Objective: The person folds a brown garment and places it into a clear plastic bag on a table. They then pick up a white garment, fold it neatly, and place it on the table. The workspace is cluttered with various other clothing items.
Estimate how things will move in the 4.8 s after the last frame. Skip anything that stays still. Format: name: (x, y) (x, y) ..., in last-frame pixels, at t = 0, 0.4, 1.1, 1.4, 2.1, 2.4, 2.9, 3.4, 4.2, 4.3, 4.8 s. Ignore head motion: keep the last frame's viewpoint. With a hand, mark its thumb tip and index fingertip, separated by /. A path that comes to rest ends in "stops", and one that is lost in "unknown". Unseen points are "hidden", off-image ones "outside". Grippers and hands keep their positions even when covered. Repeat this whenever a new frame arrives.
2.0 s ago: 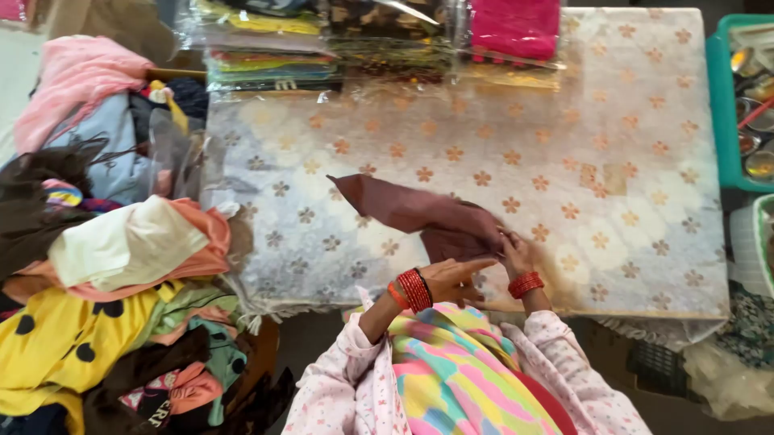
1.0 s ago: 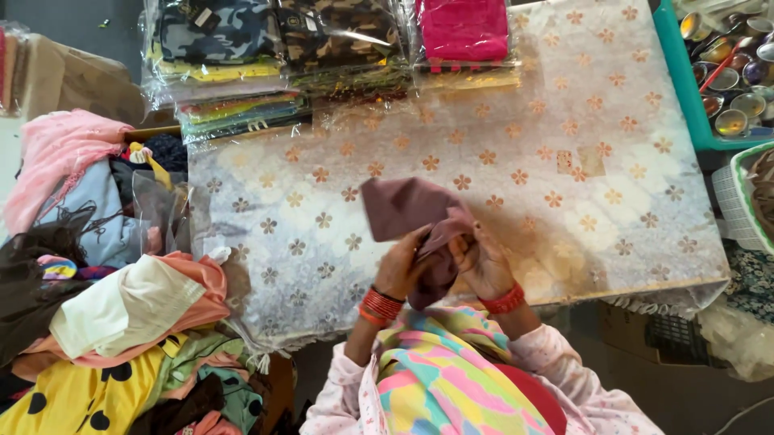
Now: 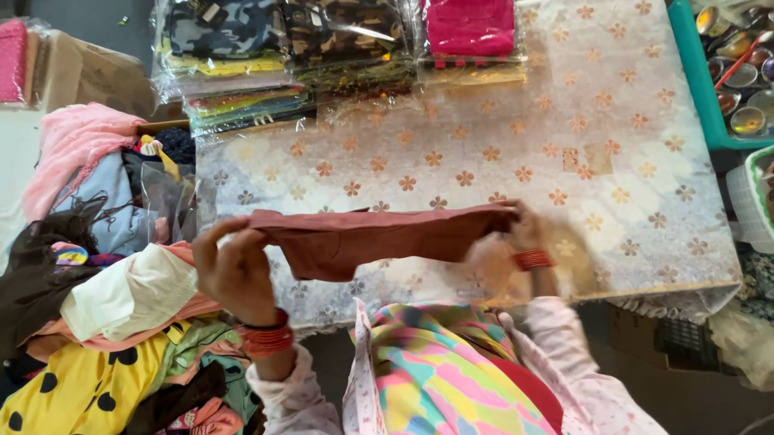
brown trousers: (375, 237) (428, 238) (420, 244) (420, 249) (414, 238) (409, 242) (382, 241) (380, 242) (403, 223) (403, 224) (400, 236)
left hand: (255, 233)/(253, 230) (321, 228)/(325, 211) (324, 237)/(324, 229) (313, 263)/(315, 259) (287, 206)/(286, 193) (383, 289)/(365, 235) (257, 266)/(235, 278) (314, 257)/(282, 260) (326, 258)/(298, 247) (328, 264)/(298, 247) (322, 271)/(302, 255)
right hand: (507, 213)/(498, 204) (548, 205)/(556, 188) (447, 227)/(441, 203) (390, 249)/(380, 241) (520, 236)/(522, 228) (391, 229)/(392, 231) (467, 191)/(476, 165) (495, 209)/(525, 201) (546, 194)/(561, 192) (541, 213)/(563, 199) (548, 228)/(561, 217)

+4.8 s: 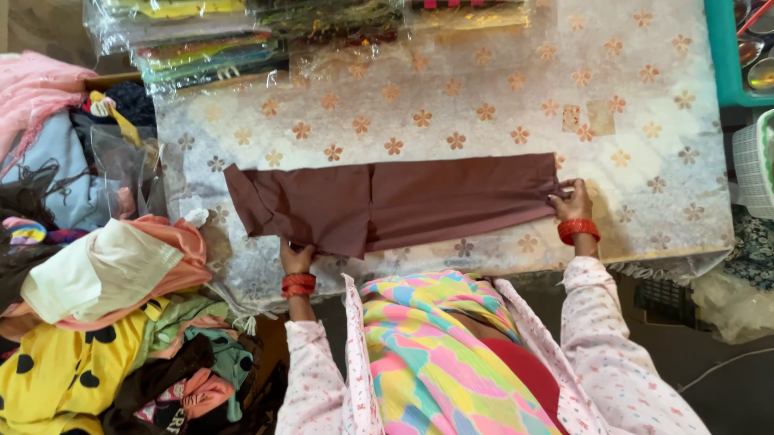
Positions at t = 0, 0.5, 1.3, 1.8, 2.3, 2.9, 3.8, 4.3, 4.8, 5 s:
left hand: (311, 243)/(289, 225) (393, 210)/(399, 188) (330, 179)/(328, 176) (379, 180)/(383, 165) (358, 191)/(352, 180) (331, 164)/(330, 160) (339, 180)/(330, 178) (336, 178)/(333, 174) (338, 169)/(332, 161) (336, 169)/(332, 163)
right hand: (549, 196)/(564, 184) (422, 217)/(422, 188) (546, 168)/(558, 160) (482, 179)/(488, 157) (510, 170)/(530, 143) stops

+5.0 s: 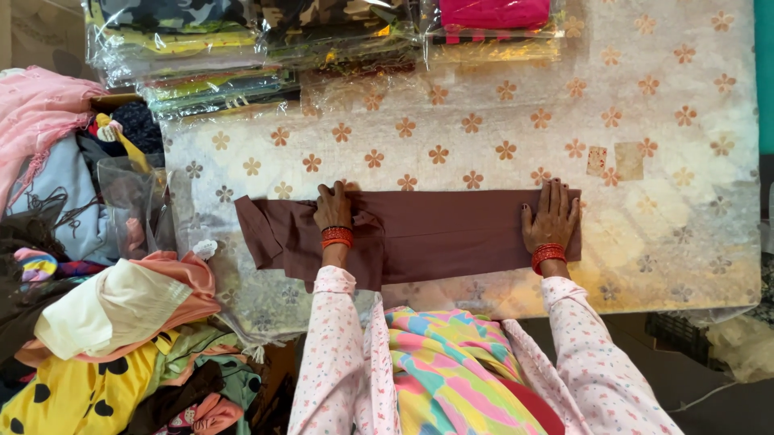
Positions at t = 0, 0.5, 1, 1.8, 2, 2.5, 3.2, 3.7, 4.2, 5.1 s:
left hand: (342, 194)/(338, 189) (368, 195)/(364, 188) (406, 210)/(382, 187) (427, 269)/(422, 239) (399, 286)/(383, 259) (354, 298)/(335, 278) (350, 283)/(333, 274) (270, 291)/(267, 287) (240, 254)/(239, 257) (296, 268)/(274, 265)
right hand: (526, 205)/(548, 178) (494, 209)/(517, 185) (545, 201)/(572, 176) (468, 241)/(481, 211) (553, 227)/(587, 208) (560, 225)/(597, 208) (499, 252)/(516, 225) (554, 244)/(583, 221) (533, 239)/(556, 219) (538, 221)/(538, 210)

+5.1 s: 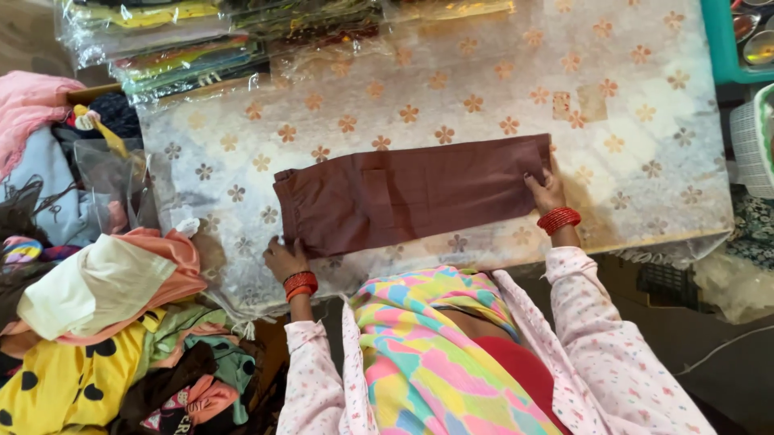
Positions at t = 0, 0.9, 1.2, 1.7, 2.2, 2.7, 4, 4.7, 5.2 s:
brown trousers: (414, 193) (416, 190) (418, 192) (417, 199) (417, 199) (417, 199) (424, 190) (402, 117) (421, 186)
left hand: (295, 239)/(272, 238) (300, 237)/(283, 244) (300, 234)/(291, 244) (303, 239)/(281, 230) (376, 224)/(357, 200) (347, 207)/(325, 188) (306, 175)/(306, 165) (253, 170)/(267, 157) (306, 248)/(312, 238)
right hand: (525, 175)/(525, 166) (539, 189)/(564, 173) (538, 188)/(557, 191) (539, 185)/(564, 172) (442, 205)/(445, 174) (519, 158)/(559, 142) (535, 157)/(536, 129) (565, 111)/(573, 112) (558, 185)/(555, 186)

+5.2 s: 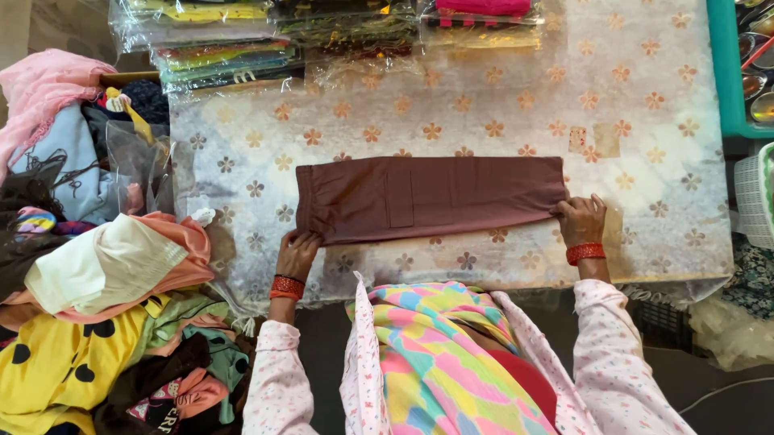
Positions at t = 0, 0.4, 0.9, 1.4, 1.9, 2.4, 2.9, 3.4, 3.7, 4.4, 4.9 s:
left hand: (311, 246)/(318, 237) (352, 225)/(353, 208) (366, 211)/(354, 187) (394, 210)/(382, 189) (344, 183)/(331, 160) (352, 172)/(335, 149) (343, 218)/(328, 198) (337, 215)/(320, 195) (412, 196)/(407, 170) (345, 165)/(334, 145) (358, 223)/(343, 205)
right hand: (561, 209)/(557, 209) (501, 206)/(494, 192) (513, 199)/(530, 173) (463, 202)/(482, 175) (542, 169)/(568, 146) (500, 175)/(519, 146) (522, 198)/(543, 176) (545, 192)/(571, 174) (418, 218)/(418, 196) (562, 155)/(592, 137) (540, 196)/(568, 193)

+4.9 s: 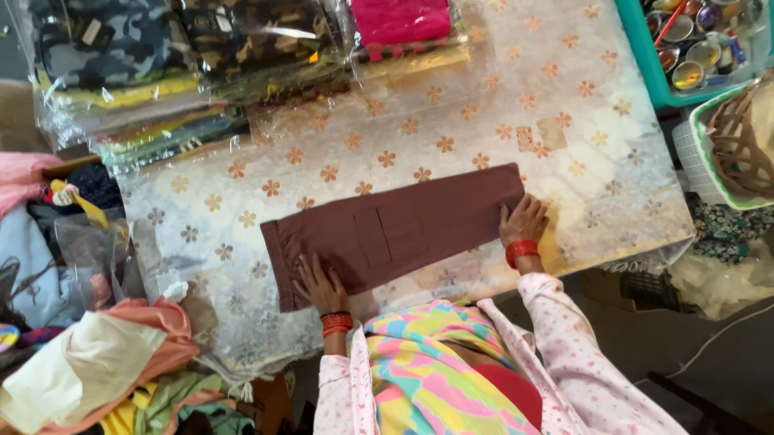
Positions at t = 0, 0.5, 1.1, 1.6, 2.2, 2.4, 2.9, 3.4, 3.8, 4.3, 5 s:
brown trousers: (399, 230) (402, 230) (362, 244) (391, 247) (390, 236) stops
left hand: (332, 265)/(314, 250) (328, 269)/(320, 258) (372, 224)/(374, 227) (496, 210)/(493, 203) (370, 237)/(364, 237) (371, 234)/(360, 224) (376, 241)/(355, 217) (386, 246)/(374, 218) (392, 236)/(377, 209) (392, 223)/(381, 199) (375, 203)/(357, 180)
right hand: (502, 202)/(528, 194) (503, 194)/(519, 181) (379, 304)/(368, 290) (399, 270)/(402, 255) (428, 274)/(436, 263) (431, 276)/(434, 260) (441, 280)/(444, 269) (439, 223)/(451, 190) (421, 235)/(429, 203) (432, 202)/(444, 172) (460, 228)/(484, 198)

